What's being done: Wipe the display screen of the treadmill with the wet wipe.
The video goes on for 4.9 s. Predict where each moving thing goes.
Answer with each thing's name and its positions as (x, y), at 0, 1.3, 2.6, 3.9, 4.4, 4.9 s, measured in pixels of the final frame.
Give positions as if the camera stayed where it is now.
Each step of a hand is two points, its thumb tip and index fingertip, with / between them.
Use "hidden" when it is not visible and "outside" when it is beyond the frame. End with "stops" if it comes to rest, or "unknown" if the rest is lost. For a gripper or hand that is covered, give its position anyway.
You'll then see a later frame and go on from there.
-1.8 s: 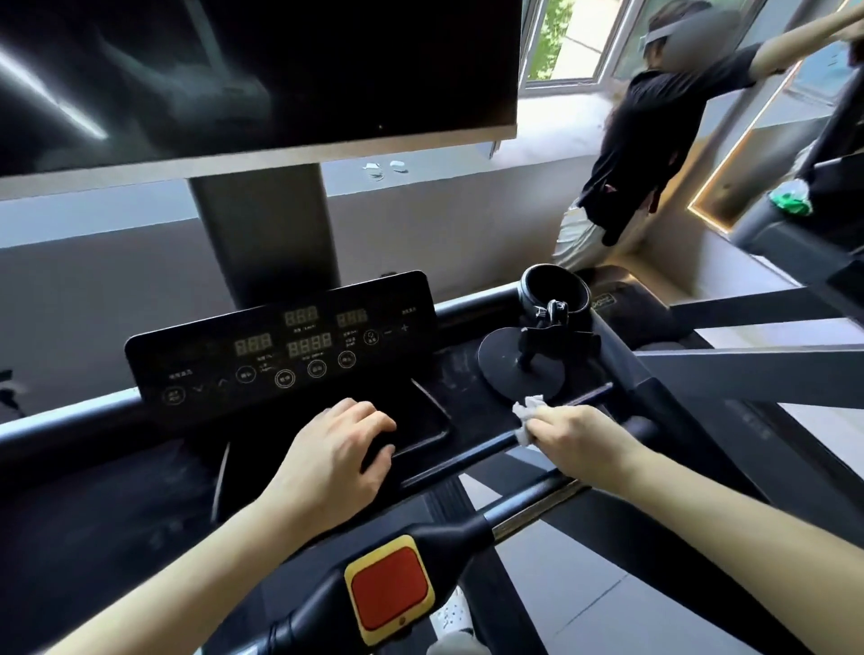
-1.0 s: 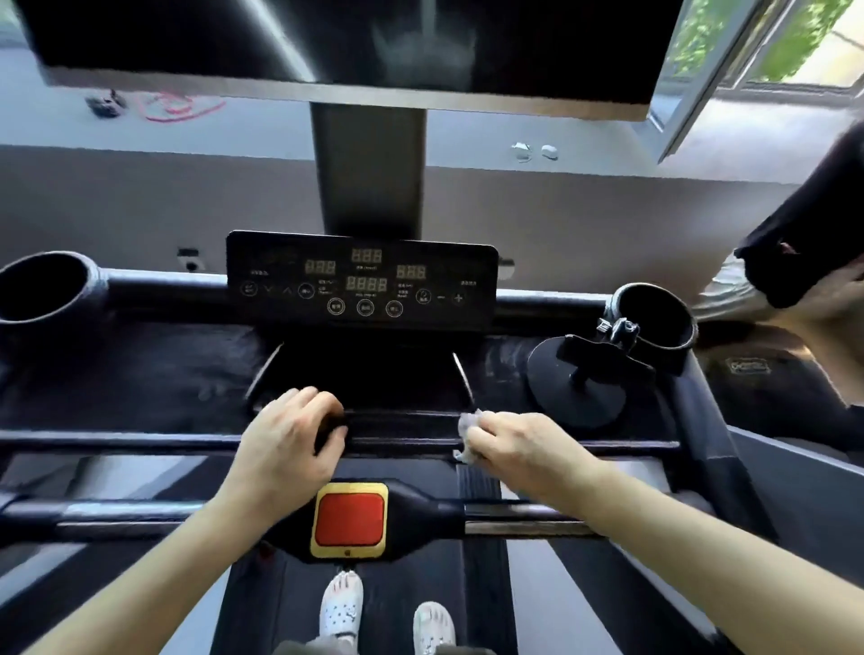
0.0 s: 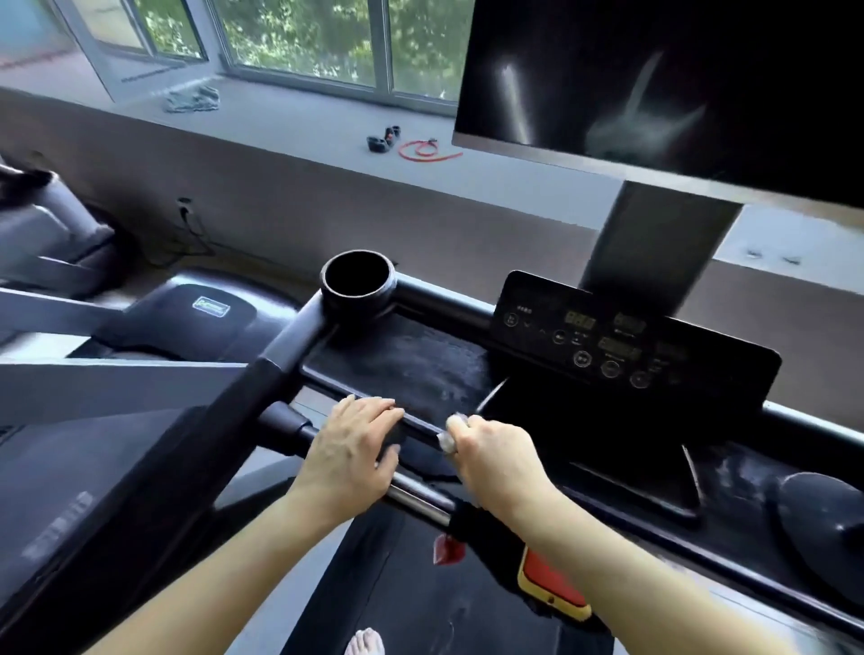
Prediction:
crumpled white wet wipe: (451, 435) (376, 394) hidden (516, 263) (508, 262) (521, 265)
left hand: (394, 448)/(396, 420) (292, 390)/(297, 351) (406, 303)/(405, 299) (494, 276)/(501, 270) (509, 286)/(514, 265) (504, 301)/(512, 265)
right hand: (450, 448)/(465, 446) (373, 397)/(383, 397) (485, 339)/(480, 336) (520, 267)/(524, 283) (520, 257)/(507, 265) (521, 269)/(527, 288)

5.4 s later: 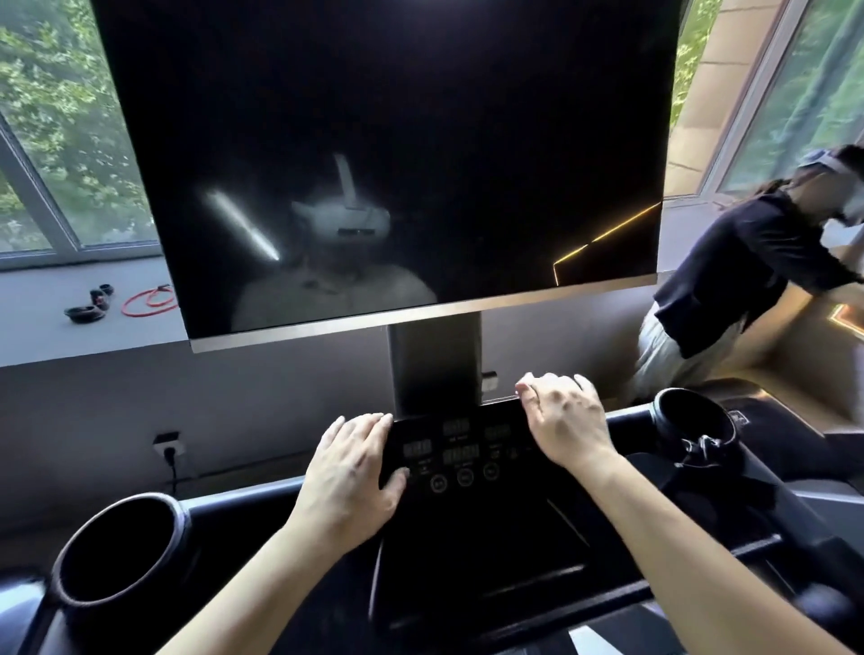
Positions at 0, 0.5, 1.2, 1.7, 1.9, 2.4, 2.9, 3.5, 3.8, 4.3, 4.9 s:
crumpled white wet wipe: hidden hidden (556, 384) (578, 430) (583, 442) (573, 460) (577, 461) (377, 509) (327, 510) (446, 412) (480, 403)
left hand: (404, 472)/(383, 427) (444, 448)/(411, 421) (448, 444)/(412, 418) (444, 449)/(413, 417) (443, 448)/(412, 415) (441, 452)/(417, 411) (365, 481)/(341, 420) (318, 565)/(319, 487) (313, 560)/(317, 507) (348, 513)/(346, 475) (332, 503)/(329, 478)
right hand: (524, 384)/(530, 400) (534, 378)/(534, 403) (563, 394)/(548, 382) (572, 429)/(560, 422) (590, 432)/(571, 431) (608, 438)/(551, 445) (619, 438)/(564, 439) (406, 461)/(370, 475) (347, 525)/(334, 507) (411, 462)/(432, 427) (486, 418)/(486, 400)

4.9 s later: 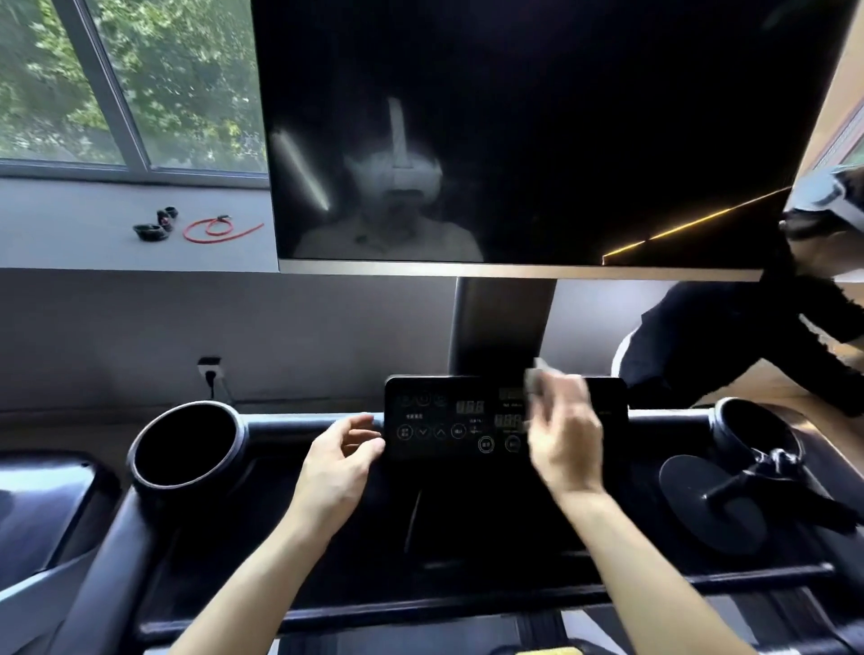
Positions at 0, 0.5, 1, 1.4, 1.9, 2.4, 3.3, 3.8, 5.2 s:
crumpled white wet wipe: (537, 377) (462, 389) (493, 405) (609, 423) (621, 432) (568, 424) (500, 378) (408, 401) (474, 416)
left hand: (379, 445)/(379, 421) (387, 415)/(389, 400) (402, 438)/(383, 402) (407, 440)/(389, 402) (410, 439)/(391, 401) (410, 441)/(393, 401) (400, 447)/(389, 399) (395, 462)/(396, 407) (375, 483)/(384, 449)
right hand: (541, 393)/(544, 374) (471, 407)/(467, 404) (502, 413)/(496, 404) (615, 434)/(617, 424) (626, 441)/(632, 436) (579, 427)/(583, 424) (511, 379)/(514, 370) (421, 407)/(418, 398) (489, 405)/(483, 408)

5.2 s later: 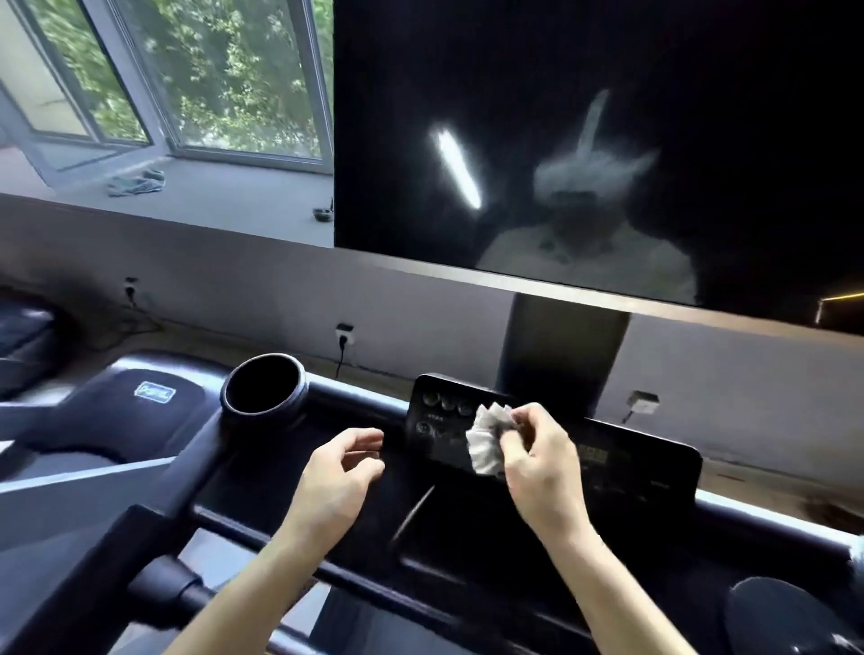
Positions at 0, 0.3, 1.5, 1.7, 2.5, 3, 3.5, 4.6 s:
crumpled white wet wipe: (489, 438) (443, 381) (356, 180) (341, 158) outside outside outside outside
left hand: (377, 468)/(390, 440) (427, 392)/(434, 373) (315, 203)/(336, 191) (317, 178)/(335, 163) (323, 157)/(340, 131) (313, 129)/(331, 106) (311, 122)/(333, 109) (327, 111)/(336, 96)
right hand: (510, 431)/(500, 431) (444, 387)/(426, 380) (360, 188)/(360, 185) (354, 180)/(340, 168) outside outside outside (398, 4)/(409, 20)

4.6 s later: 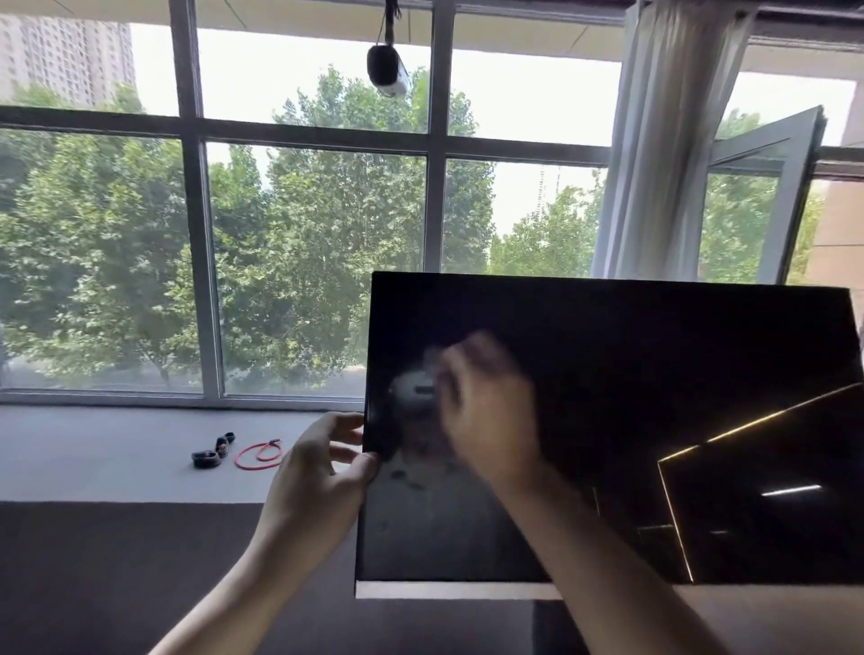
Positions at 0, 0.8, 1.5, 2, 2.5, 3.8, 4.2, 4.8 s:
crumpled white wet wipe: (439, 359) (402, 457) (470, 469) (416, 550) (574, 528) (578, 419) (567, 386) (577, 344)
left hand: (384, 449)/(382, 428) (376, 513)/(381, 451) (375, 559)/(379, 496) (373, 586)/(391, 531) (380, 567)/(383, 517) (499, 313)/(483, 271) (501, 319)/(482, 272) (489, 326)/(484, 272)
right hand: (446, 365)/(446, 370) (417, 452)/(415, 446) (475, 480)/(477, 474) (436, 560)/(432, 562) (591, 535)/(584, 529) (582, 425)/(577, 421) (570, 390)/(561, 387) (584, 345)/(575, 346)

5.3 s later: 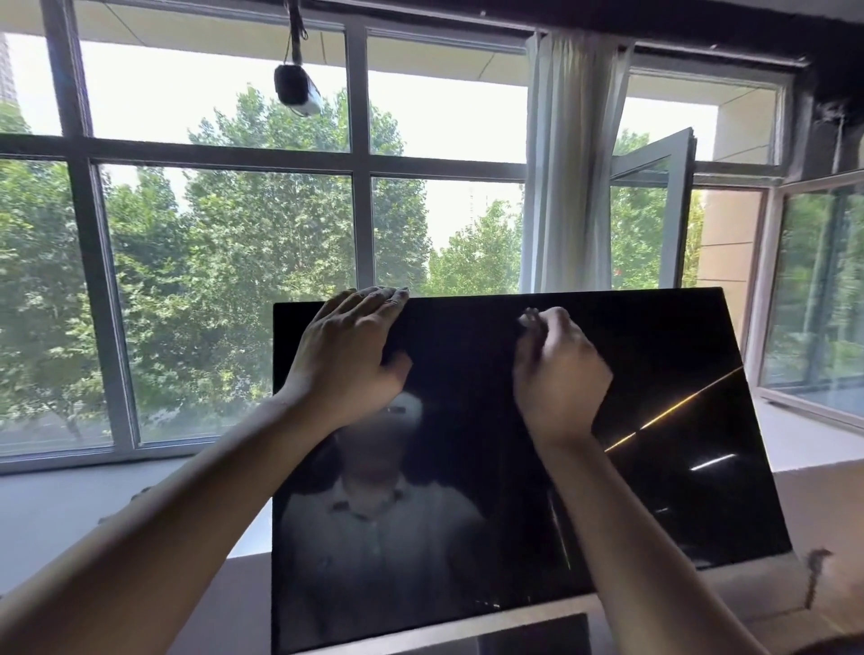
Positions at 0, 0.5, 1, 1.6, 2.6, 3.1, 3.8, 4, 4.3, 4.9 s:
crumpled white wet wipe: (531, 321) (422, 310) (562, 302) (516, 379) (650, 414) (610, 465) (670, 520) (575, 573) (757, 513) (661, 516)
left hand: (399, 356)/(396, 296) (401, 352)/(398, 295) (434, 343)/(415, 295) (494, 340)/(477, 287) (492, 353)/(471, 289) (517, 350)/(482, 283) (551, 356)/(512, 293) (550, 351)/(511, 289) (550, 351)/(514, 290) (569, 340)/(525, 291)
right hand: (540, 317)/(535, 328) (430, 313)/(434, 315) (569, 302)/(561, 306) (532, 388)/(527, 380) (659, 421)/(654, 421) (621, 478)/(611, 472) (671, 535)/(670, 525) (592, 592)/(578, 575) (760, 521)/(759, 522) (667, 519)/(668, 510)

